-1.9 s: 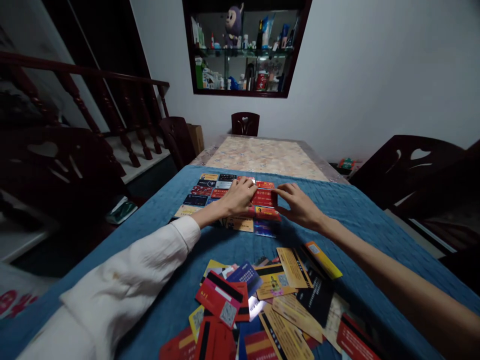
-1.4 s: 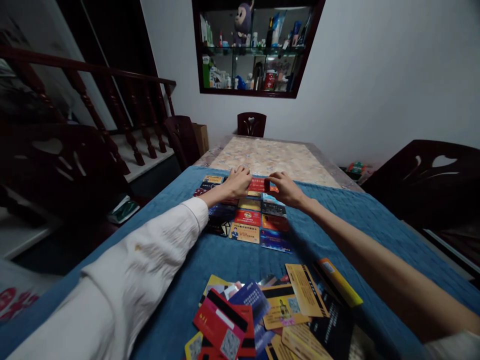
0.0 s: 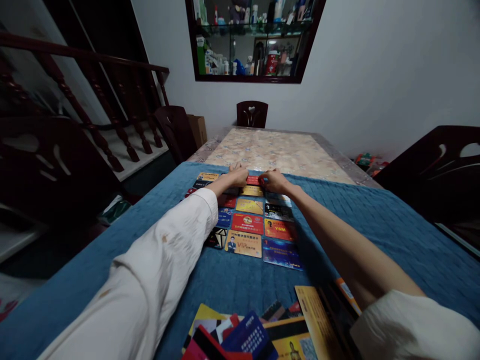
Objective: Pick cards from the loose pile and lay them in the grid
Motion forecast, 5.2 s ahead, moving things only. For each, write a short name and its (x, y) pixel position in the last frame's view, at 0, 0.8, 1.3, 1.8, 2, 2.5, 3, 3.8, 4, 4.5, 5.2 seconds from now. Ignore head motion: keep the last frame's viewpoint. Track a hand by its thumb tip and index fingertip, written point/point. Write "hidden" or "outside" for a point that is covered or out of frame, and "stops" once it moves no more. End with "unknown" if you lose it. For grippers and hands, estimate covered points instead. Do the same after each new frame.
tan card with black stripe: (319, 320) (319, 320) (319, 320) (319, 320) (319, 320) (319, 320) (319, 320) (323, 326) (323, 323) (324, 334) (322, 335)
left hand: (241, 185)/(245, 184) (240, 186)/(244, 186) (240, 186)/(245, 185) (248, 188)/(253, 189) (251, 195)/(258, 194) (261, 229)/(267, 227) (291, 297)/(291, 290) (317, 351)/(307, 331) (313, 343)/(306, 331) (308, 344)/(307, 335) outside/(315, 331)

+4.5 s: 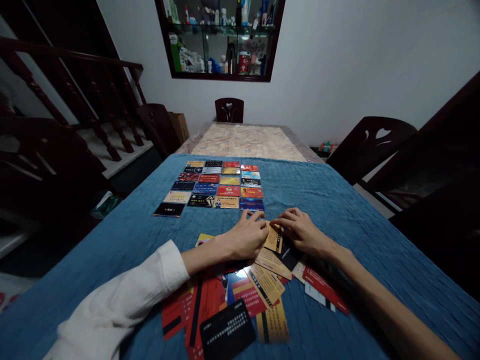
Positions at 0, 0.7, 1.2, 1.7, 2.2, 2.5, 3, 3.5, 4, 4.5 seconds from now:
tan card with black stripe: (274, 238) (273, 239) (271, 234) (270, 219) (268, 217) (267, 218) (266, 213) (253, 204) (231, 200) (227, 202)
left hand: (264, 242)/(265, 240) (280, 257)/(269, 238) (275, 244)/(266, 241) (255, 218)/(259, 222) (254, 216)/(264, 211) (254, 217)/(263, 214) (251, 211)/(261, 208) (238, 205)/(245, 194) (219, 206)/(226, 191) (218, 209)/(221, 202)
right hand: (285, 230)/(267, 224) (281, 234)/(271, 230) (283, 233)/(269, 229) (281, 219)/(273, 217) (280, 218)/(272, 212) (280, 218)/(271, 214) (277, 220)/(270, 206) (263, 210)/(256, 192) (240, 205)/(236, 190) (235, 209)/(235, 204)

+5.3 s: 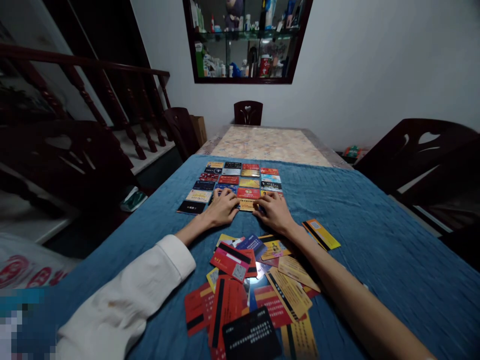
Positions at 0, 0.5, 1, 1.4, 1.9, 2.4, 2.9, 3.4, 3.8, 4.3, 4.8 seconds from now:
tan card with black stripe: (247, 205) (247, 204) (247, 207) (242, 213) stops
red card with QR code: (230, 261) (230, 261) (230, 261) (230, 261) (230, 261) (229, 260) (229, 251) (233, 242) (237, 239) (240, 238) (242, 231)
black card with white text: (251, 335) (251, 335) (251, 335) (251, 335) (251, 335) (253, 343) (248, 307) (250, 274) (249, 270) stops
left hand: (238, 209)/(239, 206) (238, 209)/(240, 206) (239, 209)/(240, 206) (241, 214)/(245, 210) (227, 234)/(233, 227) (226, 272)/(235, 248) (222, 273)/(234, 245) (229, 253)/(235, 237) (231, 249)/(236, 235) (230, 246)/(234, 238) (229, 231)/(233, 233)
right hand: (253, 211)/(253, 207) (252, 210)/(253, 207) (254, 207)/(252, 203) (253, 213)/(250, 209) (250, 234)/(245, 225) (236, 344)/(216, 267) (235, 308)/(223, 262) (239, 261)/(234, 243) (245, 249)/(245, 236) (251, 245)/(247, 239) (255, 230)/(249, 230)

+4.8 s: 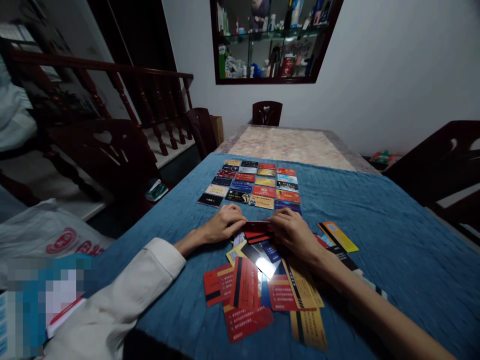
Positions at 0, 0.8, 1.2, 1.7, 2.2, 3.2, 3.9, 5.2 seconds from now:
red card with QR code: (257, 225) (258, 221) (258, 219) (257, 216) (252, 214) (246, 214) (251, 208) (290, 174)
left hand: (244, 223)/(248, 225) (244, 217)/(248, 221) (244, 219)/(249, 221) (242, 221)/(248, 221) (241, 214)/(244, 209) (235, 213)/(238, 214) (239, 209)/(243, 200) (279, 179)/(286, 168)
right hand: (269, 224)/(263, 224) (273, 222)/(266, 221) (274, 219)/(268, 219) (269, 213)/(264, 213) (255, 209)/(246, 206) (260, 215)/(253, 214) (261, 217)/(257, 201) (300, 184)/(298, 170)

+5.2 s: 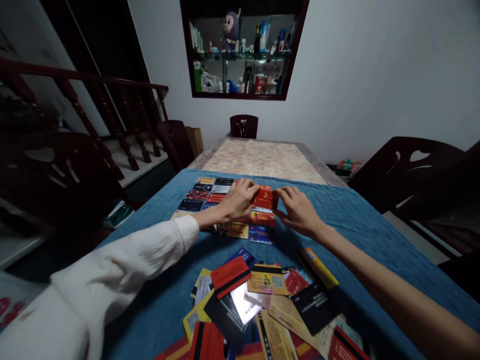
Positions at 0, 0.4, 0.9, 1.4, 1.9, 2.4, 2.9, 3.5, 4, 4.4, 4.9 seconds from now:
red card with QR code: (264, 197) (264, 184) (263, 184) (263, 187) stops
left hand: (252, 204)/(259, 191) (254, 188)/(259, 180) (254, 187)/(256, 185) (252, 188)/(255, 190) (252, 189)/(254, 192) (253, 189)/(254, 192) (250, 183)/(251, 185) (242, 186)/(244, 191) (242, 211)/(241, 214) (235, 244)/(235, 245) (230, 291)/(226, 277)
right hand: (275, 208)/(272, 193) (275, 189)/(271, 178) (271, 190)/(269, 185) (272, 192)/(269, 189) (271, 192)/(268, 191) (271, 190)/(269, 190) (270, 190)/(269, 189) (281, 191)/(276, 192) (279, 207)/(277, 209) (262, 232)/(258, 231) (238, 279)/(232, 259)

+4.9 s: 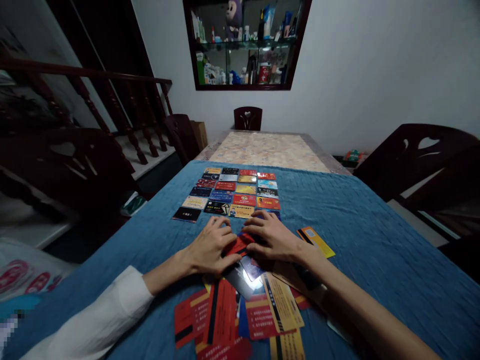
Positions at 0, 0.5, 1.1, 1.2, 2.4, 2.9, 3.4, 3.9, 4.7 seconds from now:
red card with black stripe: (238, 247) (240, 248) (242, 238) (240, 236) (237, 232) (239, 228) (243, 224) (247, 217) (251, 175)
left hand: (239, 258)/(235, 248) (236, 264)/(238, 247) (230, 239)/(230, 248) (229, 235)/(228, 246) (223, 237)/(233, 229) (223, 233)/(234, 223) (228, 230)/(238, 212) (232, 220)/(244, 207) (241, 178)/(245, 171)
right hand: (246, 249)/(240, 234) (250, 256)/(247, 244) (251, 239)/(244, 240) (251, 236)/(244, 235) (252, 234)/(239, 226) (253, 232)/(243, 221) (257, 229)/(245, 215) (259, 224)/(250, 208) (262, 180)/(254, 170)

